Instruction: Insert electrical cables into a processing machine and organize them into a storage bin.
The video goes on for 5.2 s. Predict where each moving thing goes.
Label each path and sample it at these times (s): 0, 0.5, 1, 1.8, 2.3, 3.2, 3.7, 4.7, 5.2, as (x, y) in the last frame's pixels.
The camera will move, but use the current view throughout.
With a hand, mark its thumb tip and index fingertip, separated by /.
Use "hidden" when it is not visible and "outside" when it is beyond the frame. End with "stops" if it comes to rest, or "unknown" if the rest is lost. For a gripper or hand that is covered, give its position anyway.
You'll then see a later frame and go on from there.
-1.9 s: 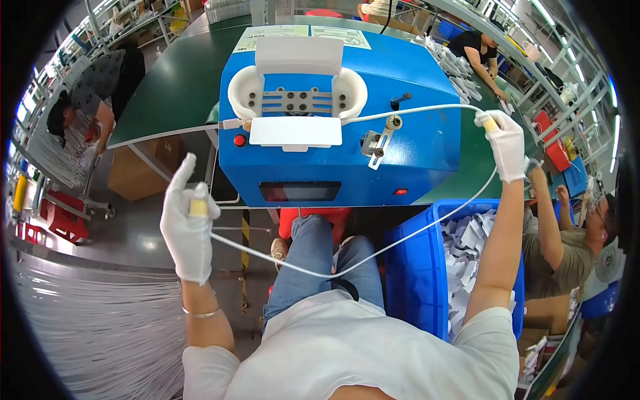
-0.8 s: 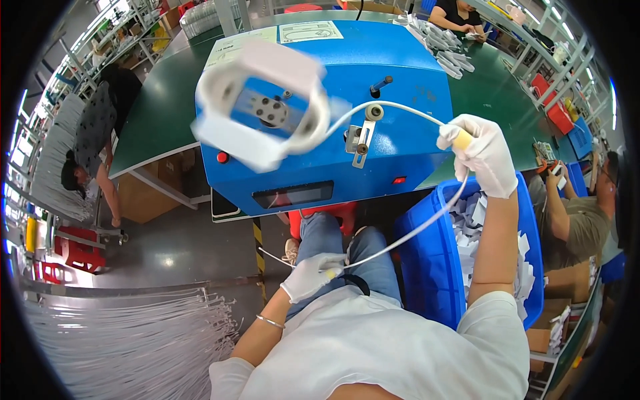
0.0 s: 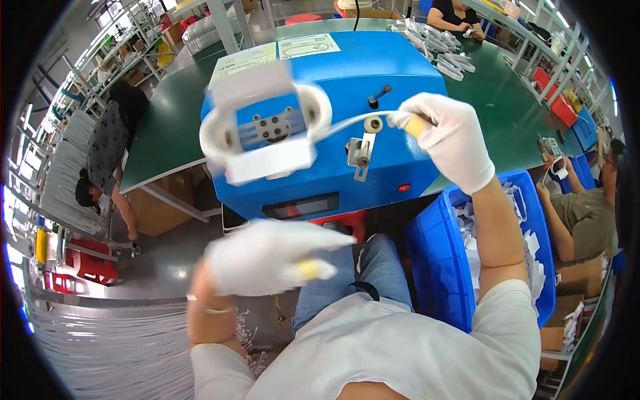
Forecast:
white cable: (322, 125) (316, 121) (212, 141) (244, 104) (243, 103) (222, 116) (213, 121) (461, 136) (461, 136)
white paper cable sleeve: (270, 162) (264, 166) (263, 165) (265, 165) (261, 168) (256, 172) (250, 168) (477, 139) (477, 139)
left hand: (326, 275)/(344, 242) (250, 71)/(271, 69) (191, 123)/(200, 117) (230, 122)/(230, 95) (231, 118)/(229, 107) (210, 198)/(231, 184) (251, 179)/(256, 143) (259, 218)/(242, 189) (398, 206)/(382, 161)
right hand: (412, 118)/(403, 119) (272, 45)/(260, 40) (290, 107)/(277, 101) (258, 101)/(246, 96) (253, 110)/(249, 100) (264, 122)/(259, 105) (280, 122)/(279, 118) (463, 254)/(460, 249) (457, 183)/(457, 175)

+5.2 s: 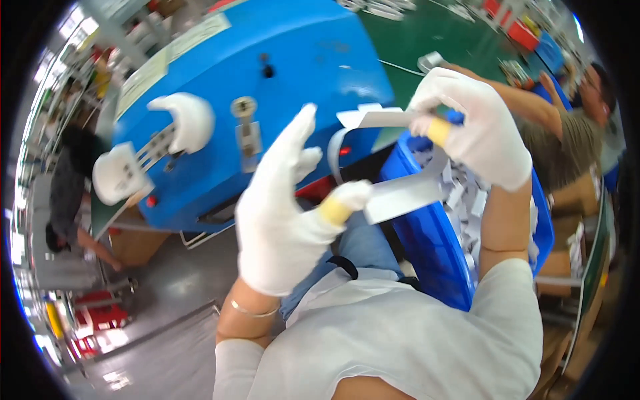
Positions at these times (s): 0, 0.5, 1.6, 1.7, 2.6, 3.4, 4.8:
white paper cable sleeve: (385, 160) (149, 184) stops
white cable: hidden hidden hidden hidden (123, 317) (263, 291) (318, 239)
left hand: (346, 174)/(309, 121) (99, 187)/(85, 153) (133, 253)/(122, 249) (108, 324)/(101, 329) (241, 307)/(265, 306) (118, 354)/(139, 350) (131, 185)/(129, 187)
right hand: (422, 125)/(419, 114) (178, 114)/(174, 74) (229, 92)/(214, 60) (304, 123)/(274, 93) (182, 251)/(185, 210) (432, 128)/(397, 135) (414, 88)/(410, 94)

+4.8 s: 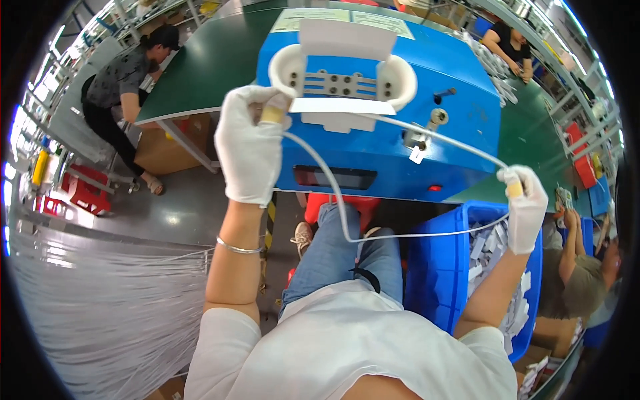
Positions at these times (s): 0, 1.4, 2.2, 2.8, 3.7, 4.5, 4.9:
white paper cable sleeve: (342, 106) (342, 106) (342, 106) (342, 106) (370, 89) stops
white cable: (420, 235) (483, 135) (412, 105) (425, 87) (321, 45) (349, 30) (350, 29)
left hand: (284, 94)/(274, 95) (380, 275)/(388, 264) (390, 277)/(400, 267) (385, 12)/(404, 11) (316, 25)/(319, 21) (334, 41)/(342, 15) (329, 42)/(338, 23)
right hand: (510, 170)/(505, 172) (513, 163)/(508, 169) (504, 148)/(495, 172) (484, 48)/(482, 45) (405, 55)/(393, 39) (375, 32)/(365, 30) (383, 35)/(371, 26)

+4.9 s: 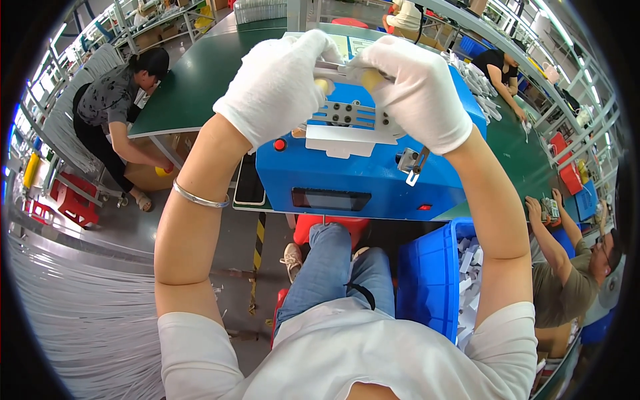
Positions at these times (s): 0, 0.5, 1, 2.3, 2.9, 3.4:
white paper cable sleeve: (348, 136) (349, 136) (347, 134) (507, 194) (507, 194) hidden
white cable: (335, 74) (334, 77) (308, 75) (507, 208) (507, 208) hidden
white paper cable sleeve: hidden hidden hidden hidden (464, 202) (338, 128)
left hand: (316, 80)/(326, 61) (317, 83)/(322, 68) (272, 138)/(273, 115) (339, 213)/(320, 180) (435, 216)/(442, 183) (287, 68)/(288, 50)
right hand: (367, 74)/(356, 66) (338, 77)/(352, 82) (366, 87)/(353, 74) (484, 262)/(485, 261) (482, 220)/(473, 215) (417, 101)/(415, 83)

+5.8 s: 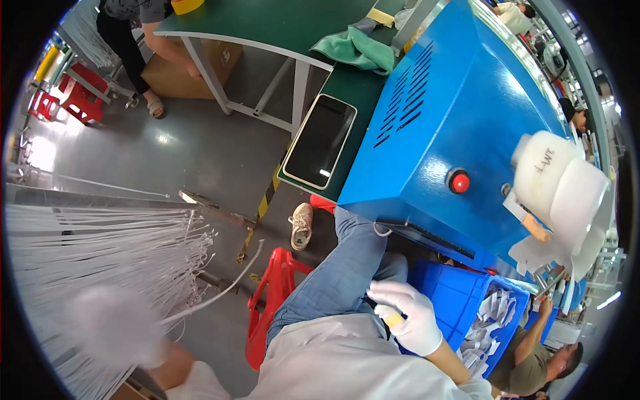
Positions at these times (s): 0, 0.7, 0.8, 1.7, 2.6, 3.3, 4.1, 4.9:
white cable: (205, 303) (416, 349) (413, 328) (500, 331) (526, 330) (564, 274) (520, 197) (539, 191)
left hand: (132, 329)/(146, 327) (342, 393)/(325, 378) (265, 378)/(257, 365) (541, 177)/(523, 164) (456, 195)/(435, 92) (415, 306)/(415, 299) (381, 309)/(390, 300) (607, 171)/(610, 181)
right hand: (384, 307)/(384, 290) (492, 310)/(472, 298) (492, 303)/(479, 290) (530, 298)/(526, 297) (571, 248)/(566, 246) (562, 280)/(557, 280) (552, 286)/(547, 284) (592, 175)/(593, 169)

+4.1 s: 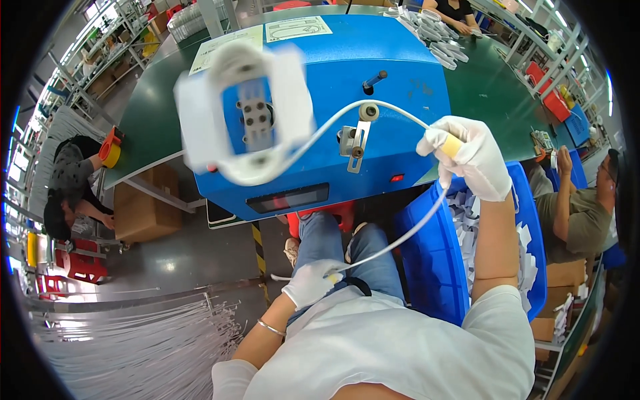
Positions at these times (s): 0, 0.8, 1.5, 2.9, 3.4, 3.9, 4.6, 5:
white paper cable sleeve: (292, 98) (292, 98) (257, 119) (256, 141) (261, 140) (269, 137) (487, 138) (487, 138)
white cable: (345, 110) (350, 76) (206, 98) (222, 91) (228, 87) (251, 82) (481, 150) (481, 150)
left hand: (338, 277)/(345, 266) (274, 32)/(300, 21) (205, 89)/(213, 81) (239, 92)/(241, 72) (219, 97)/(215, 76) (238, 172)/(253, 158) (246, 205)/(234, 177) (262, 197)/(254, 177)
right hand: (435, 138)/(432, 141) (374, 17)/(369, 12) (293, 75)/(280, 62) (270, 70)/(264, 66) (251, 80)/(270, 79) (276, 95)/(270, 77) (482, 156)/(481, 157) (487, 222)/(486, 220)

